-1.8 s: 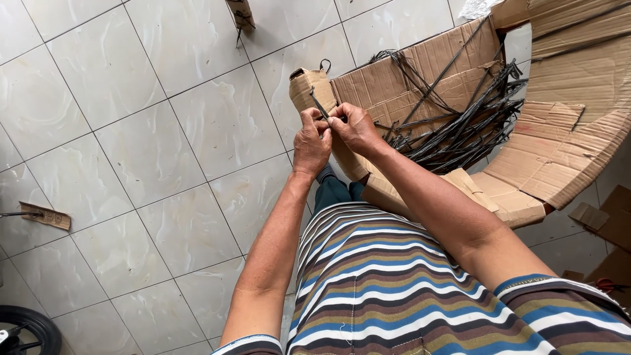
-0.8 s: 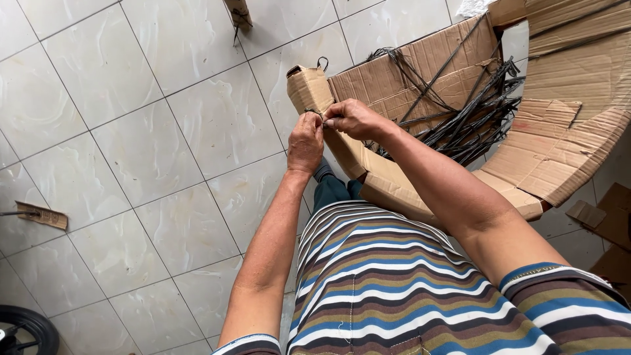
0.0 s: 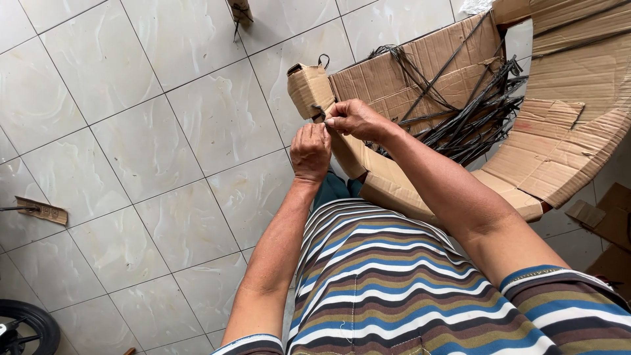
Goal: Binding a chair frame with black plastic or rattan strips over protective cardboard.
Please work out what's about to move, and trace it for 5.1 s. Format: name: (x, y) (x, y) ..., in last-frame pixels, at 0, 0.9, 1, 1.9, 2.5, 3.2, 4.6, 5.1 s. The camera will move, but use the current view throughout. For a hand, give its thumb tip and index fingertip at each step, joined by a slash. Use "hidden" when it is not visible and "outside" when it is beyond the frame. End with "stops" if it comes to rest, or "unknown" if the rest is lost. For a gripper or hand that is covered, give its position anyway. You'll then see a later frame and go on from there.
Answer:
black plastic strip: hidden hidden hidden hidden hidden (460, 128) (530, 126) (624, 173)
left hand: (324, 127)/(321, 129) (320, 187)/(310, 187) (336, 183)/(330, 185) (408, 188)/(391, 197) (400, 187)/(389, 192) (399, 177)/(366, 187) (413, 181)/(381, 184) (549, 207)/(529, 160)
right hand: (327, 122)/(327, 122) (378, 166)/(390, 148) (374, 190)/(383, 170) (391, 209)/(408, 193) (410, 208)/(408, 186) (457, 135)/(461, 123) (537, 166)/(516, 142) outside

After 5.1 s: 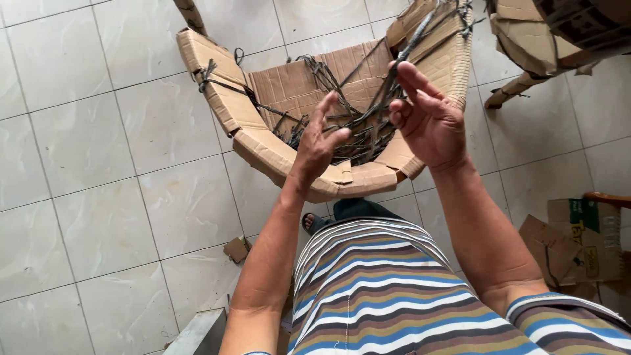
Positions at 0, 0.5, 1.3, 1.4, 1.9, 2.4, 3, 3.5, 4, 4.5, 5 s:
black plastic strip: (385, 87) (395, 87) (390, 143) (385, 166) (367, 102) (322, 164) (372, 155) (341, 183) (301, 219) (339, 167) (331, 177)
left hand: (346, 131)/(334, 92) (305, 147)/(309, 161) (370, 172)/(375, 178) (365, 178)/(370, 188) (337, 207)/(347, 211) (315, 215)/(320, 214) (327, 181)/(333, 180) (324, 191)/(327, 182) (284, 235)/(293, 229) (319, 187)/(328, 187) (338, 176)/(337, 173)
right hand: (418, 97)/(402, 66) (494, 60)/(486, 32) (378, 161)/(375, 165) (388, 166)/(386, 168) (362, 121)/(362, 122) (324, 165)/(325, 167) (337, 162)/(341, 165) (340, 164)/(347, 163) (351, 147)/(355, 155) (352, 175)/(353, 175) (334, 173)/(338, 169)

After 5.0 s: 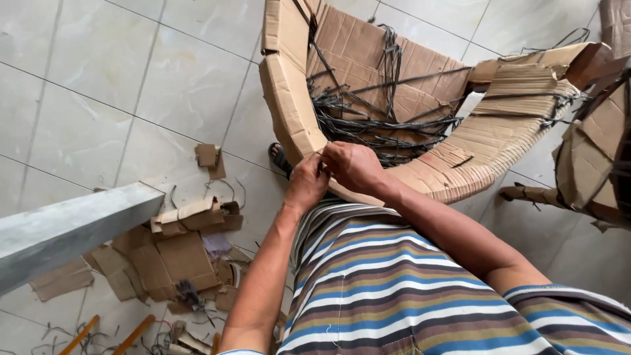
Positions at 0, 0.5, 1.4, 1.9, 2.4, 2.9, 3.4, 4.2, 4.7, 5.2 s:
black plastic strip: (321, 163) (319, 164) (310, 164) (310, 165) (314, 166) (310, 175) (316, 175) (316, 176) (318, 177) (322, 172)
left hand: (328, 165)/(330, 162) (326, 161)/(327, 164) (313, 155)/(317, 167) (307, 151)/(311, 166) (305, 149)/(306, 163) (304, 181)/(303, 174) (317, 180)/(313, 185) (304, 189)/(302, 193) (305, 193)/(303, 197) (305, 191)/(306, 196)
right hand: (326, 162)/(332, 161) (324, 154)/(324, 154) (320, 175)/(313, 158) (314, 173)/(316, 161) (313, 177)/(315, 176) (315, 173)/(315, 175) (317, 174)/(318, 173) (326, 167)/(331, 165) (322, 172)/(325, 171) (335, 165)/(338, 168)

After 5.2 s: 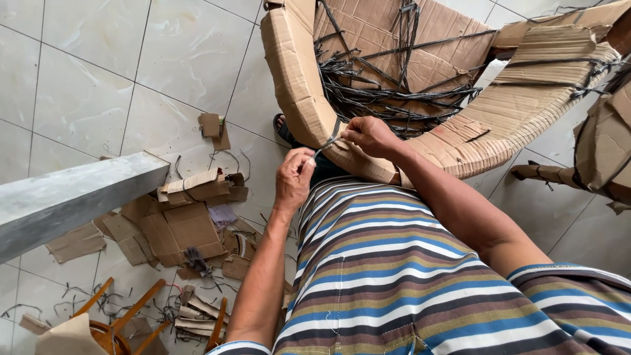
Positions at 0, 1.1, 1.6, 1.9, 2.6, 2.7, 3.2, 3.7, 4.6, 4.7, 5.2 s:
black plastic strip: (329, 142) (328, 138) (321, 137) (312, 133) (314, 131) (316, 133) (315, 133) (316, 141) (320, 138) stops
left hand: (311, 161)/(313, 167) (331, 143)/(331, 146) (328, 141)/(328, 142) (320, 134)/(319, 138) (323, 150)/(302, 129) (323, 148)/(301, 132) (321, 148)/(303, 129) (320, 152)/(301, 130) (323, 150)/(320, 146) (326, 150)/(321, 146) (320, 151)/(320, 152)
right hand: (343, 134)/(346, 138) (329, 119)/(324, 115) (328, 137)/(323, 137) (329, 140)/(326, 140) (325, 137)/(324, 136) (325, 138)/(325, 137) (324, 139)/(324, 135) (325, 147)/(322, 142) (320, 141)/(324, 143) stops

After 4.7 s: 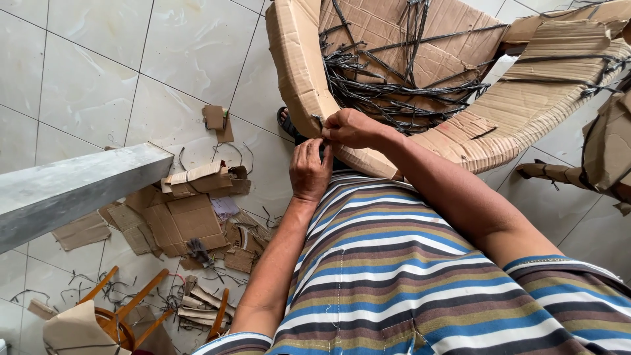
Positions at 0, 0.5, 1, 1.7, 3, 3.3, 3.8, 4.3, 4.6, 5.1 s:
black plastic strip: hidden hidden hidden (392, 100) (495, 54) (475, 90) (488, 81) (484, 90) (442, 143) (401, 141)
left hand: (327, 144)/(322, 141) (321, 146)/(321, 147) (320, 148)/(317, 145) (299, 87)/(269, 73) (345, 81)/(316, 57) (444, 112)/(447, 105) (348, 76)/(348, 90) (348, 102)/(344, 118) (364, 142)/(366, 139) (381, 160)/(377, 161)
right hand: (323, 136)/(327, 138) (325, 134)/(328, 133) (339, 127)/(340, 130) (390, 101)/(391, 93) (498, 96)/(491, 66) (521, 127)/(506, 83) (576, 122)/(575, 77) (615, 105)/(622, 68) (528, 114)/(541, 95) (390, 163)/(385, 159)

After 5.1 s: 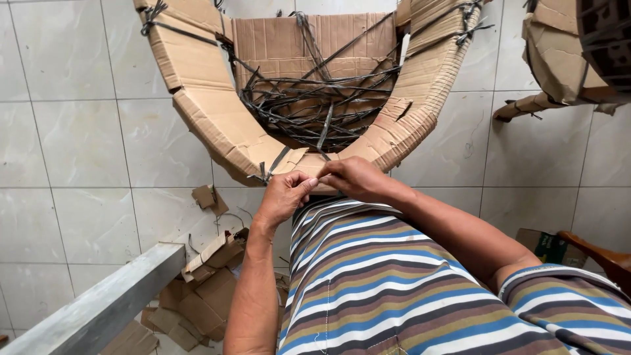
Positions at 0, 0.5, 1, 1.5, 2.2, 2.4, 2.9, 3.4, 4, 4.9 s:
black plastic strip: (323, 158) (312, 180) (258, 199) (207, 231) (278, 113) (292, 93) (272, 92) (294, 148) (292, 157) (250, 128)
left hand: (315, 181)/(315, 183) (292, 183)/(290, 194) (229, 190)/(235, 204) (182, 216)/(192, 229) (204, 245)/(211, 247) (220, 259)/(224, 260) (176, 208)/(183, 209) (216, 158)/(223, 160) (246, 161)/(247, 166) (212, 154)/(215, 160)
right hand: (321, 181)/(317, 179) (319, 181)/(321, 182) (275, 200)/(274, 204) (212, 237)/(213, 242) (276, 123)/(274, 116) (286, 104)/(284, 99) (280, 98)/(279, 94) (262, 120)/(262, 120) (255, 121)/(251, 126) (250, 121)/(254, 129)

